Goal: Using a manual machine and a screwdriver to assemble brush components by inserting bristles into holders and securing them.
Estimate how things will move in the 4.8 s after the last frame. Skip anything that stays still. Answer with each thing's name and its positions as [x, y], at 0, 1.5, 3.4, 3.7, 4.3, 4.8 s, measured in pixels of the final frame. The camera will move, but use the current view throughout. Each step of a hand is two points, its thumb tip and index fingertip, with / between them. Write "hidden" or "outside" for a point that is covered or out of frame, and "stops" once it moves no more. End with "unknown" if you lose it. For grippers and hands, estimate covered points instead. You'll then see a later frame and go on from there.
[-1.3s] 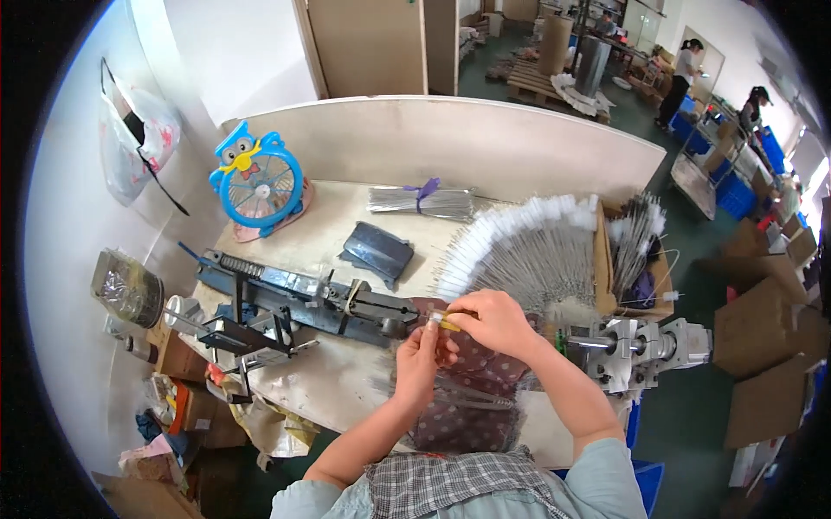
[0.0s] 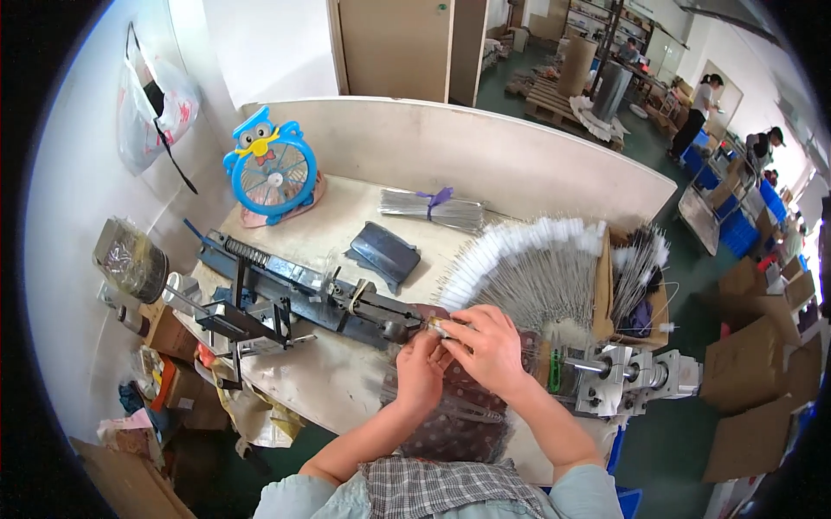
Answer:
white machine lever handle: hidden hidden [419, 366] [379, 343] stops
wire brush stem with white bristles: [438, 328] [433, 330] [491, 345] [491, 345] [475, 342] hidden
wire brush stem with white bristles: hidden hidden hidden [457, 398] [531, 291] [439, 332]
left hand: [430, 333]/[435, 332] [426, 329]/[438, 326] [409, 366]/[415, 362] [364, 342]/[406, 362] [536, 354]/[535, 350] [437, 389]/[442, 377]
right hand: [451, 342]/[447, 325] [455, 340]/[455, 322] [505, 406]/[503, 400] [513, 406]/[507, 394] [569, 338]/[570, 328] [472, 345]/[476, 340]

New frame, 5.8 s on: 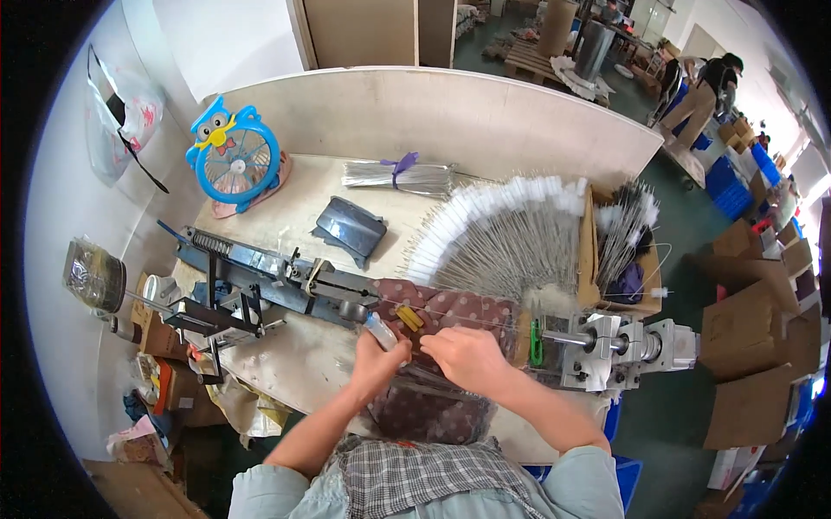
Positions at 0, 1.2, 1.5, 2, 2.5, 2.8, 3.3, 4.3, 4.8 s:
yellow bristle clip tool: [410, 318] [446, 308] [445, 327] [419, 306] [414, 306] [419, 299] [408, 297] [412, 293] [419, 303]
wire brush stem with white bristles: [448, 315] [448, 315] [448, 315] [405, 300] [400, 301] [397, 300] [406, 305] [402, 304] [433, 314]
left hand: [402, 339]/[398, 335] [426, 319]/[436, 323] [434, 315]/[444, 317] [397, 309]/[412, 314] [378, 303]/[402, 303] [398, 308]/[403, 305] [403, 308]/[407, 305] [408, 308]/[412, 303] [368, 307]/[404, 309]
right hand: [427, 346]/[424, 336] [459, 314]/[458, 303] [461, 330]/[460, 315] [423, 301]/[425, 295] [408, 312]/[410, 290] [416, 315]/[410, 298] [424, 318]/[415, 299] [426, 317]/[424, 297] [445, 326]/[447, 316]

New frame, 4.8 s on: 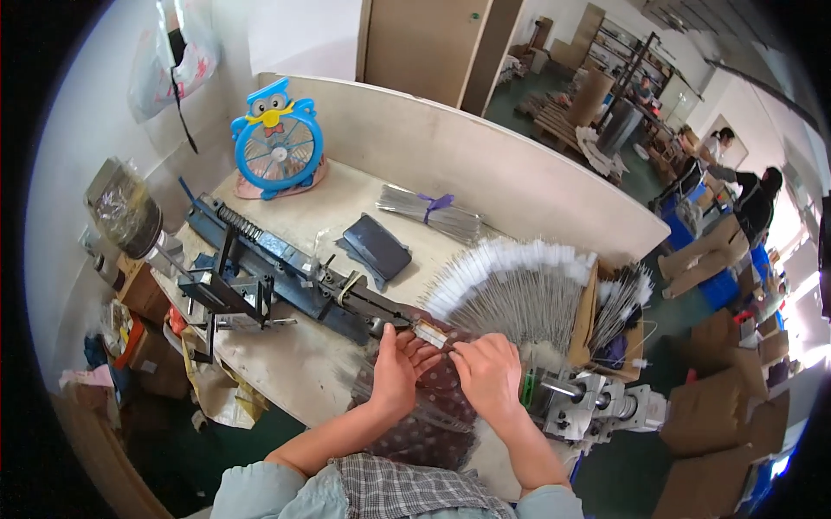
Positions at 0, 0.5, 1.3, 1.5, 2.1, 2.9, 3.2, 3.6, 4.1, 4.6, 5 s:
yellow bristle clip tool: [434, 331] [419, 340] [419, 340] [419, 340] [419, 340] [419, 340] [419, 340] [419, 340] [411, 337] [418, 360] [454, 344]
white machine lever handle: [405, 357] [405, 357] [405, 357] [407, 354] [355, 326] [355, 326] [352, 328] [408, 359] [397, 349] [394, 357] [394, 357]
wire brush stem with white bristles: [435, 336] [435, 336] [435, 336] [435, 336] [506, 377] hidden hidden hidden hidden hidden hidden
wire brush stem with white bristles: hidden hidden hidden hidden [597, 350] [434, 337] hidden hidden hidden [432, 333] [432, 333]
left hand: [390, 325]/[420, 334] [355, 349]/[357, 337] [345, 356]/[354, 350] [420, 363]/[420, 360] [488, 402]/[493, 402] [440, 384]/[448, 373] [345, 331]/[364, 351] [404, 357]/[385, 370] [402, 365]/[392, 361] [266, 323]/[276, 329] [365, 354]/[369, 357]
right hand: [457, 356]/[462, 347] [469, 417]/[470, 410] [482, 417]/[480, 407] [473, 423]/[477, 413] [599, 390]/[600, 379] [466, 353]/[468, 346] [410, 327]/[413, 324] [422, 328]/[424, 325] [413, 353]/[416, 343] [425, 367]/[429, 358] [470, 348]/[470, 338]

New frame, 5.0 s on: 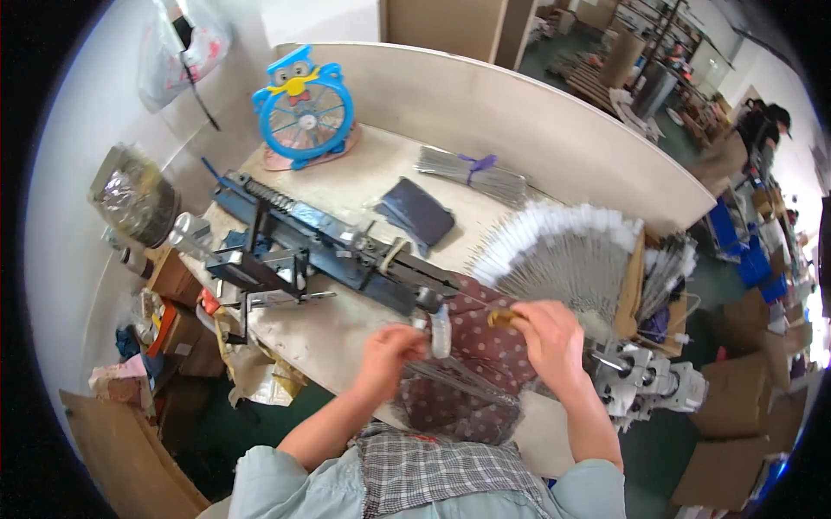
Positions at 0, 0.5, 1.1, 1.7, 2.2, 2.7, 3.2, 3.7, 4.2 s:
yellow bristle clip tool: [503, 318] [519, 324] [520, 343] [479, 309] [481, 306] [471, 299] stops
left hand: [406, 329]/[411, 331] [501, 324]/[507, 325] [499, 321]/[503, 320] [459, 303]/[477, 314] [455, 300]/[470, 303] [469, 308]/[470, 307] [462, 304]/[471, 305] [470, 307]/[469, 309] [470, 305]/[471, 308]
right hand: [518, 322]/[519, 310] [534, 330]/[534, 318] [539, 341]/[541, 330] [487, 300]/[489, 297] [477, 310]/[483, 290] [492, 320]/[492, 304] [483, 318]/[484, 298] [487, 317]/[485, 299] [493, 321]/[495, 301]

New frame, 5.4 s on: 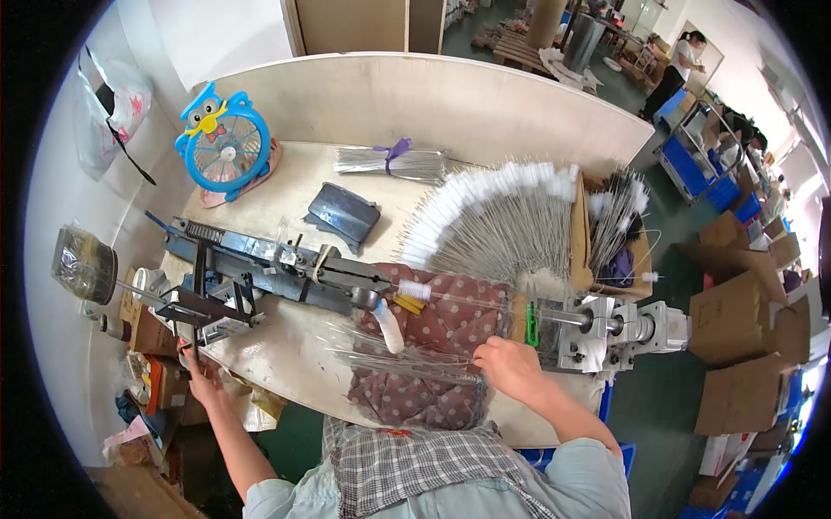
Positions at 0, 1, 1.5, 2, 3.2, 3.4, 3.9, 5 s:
yellow bristle clip tool: [409, 304] [409, 304] [409, 304] [409, 304] [409, 304] [409, 304] [415, 319] [465, 301]
white machine lever handle: [388, 327] [343, 314] [328, 308] [328, 308] [388, 325] [380, 314] [381, 323] [381, 323]
wire brush stem with white bristles: hidden hidden hidden [472, 290] [395, 284] [427, 292] stops
left hand: [187, 354]/[198, 354] [349, 305]/[374, 321] [512, 320]/[518, 301] [482, 276]/[487, 261] [400, 318]/[399, 322] [399, 329]/[394, 324] [269, 324]/[280, 326] [445, 301]/[452, 301]
right hand: [482, 363]/[481, 359] [508, 376]/[504, 365] [568, 307]/[565, 291] [519, 308]/[519, 301] [411, 295]/[412, 285] [419, 328]/[418, 314] [419, 326]/[429, 317] [479, 303]/[476, 291]

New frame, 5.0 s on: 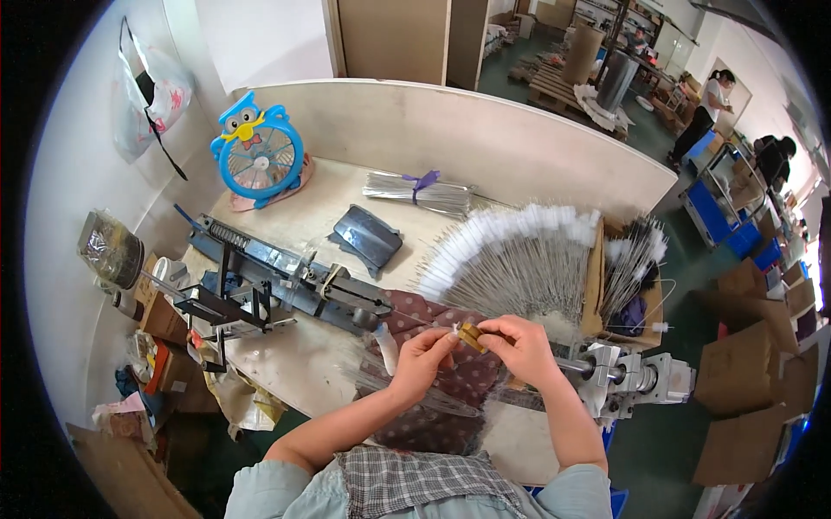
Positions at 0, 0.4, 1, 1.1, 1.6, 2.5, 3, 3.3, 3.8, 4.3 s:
yellow bristle clip tool: [470, 337] [434, 308] [427, 323] [425, 323] hidden hidden [420, 315] [420, 314] [418, 317] [427, 333]
wire brush stem with white bristles: [426, 322] [411, 313] [412, 315] [410, 316] [408, 315] [416, 317] [423, 317] [423, 316] [436, 323] [436, 323]
left hand: [451, 335]/[459, 336] [410, 324]/[419, 326] [394, 315]/[422, 321] [389, 317]/[417, 318] [404, 321]/[412, 319] [399, 321]/[413, 320] [404, 322]/[414, 322] [411, 321]/[416, 321] [381, 319]/[410, 319] [399, 344]/[408, 329]
right hand: [483, 341]/[482, 329] [447, 316]/[450, 304] [424, 323]/[431, 314] [416, 330]/[423, 310] [423, 329]/[419, 314] [420, 331]/[416, 311] [427, 333]/[428, 311] [430, 332]/[430, 316] [442, 341]/[449, 326] [456, 362]/[458, 348]

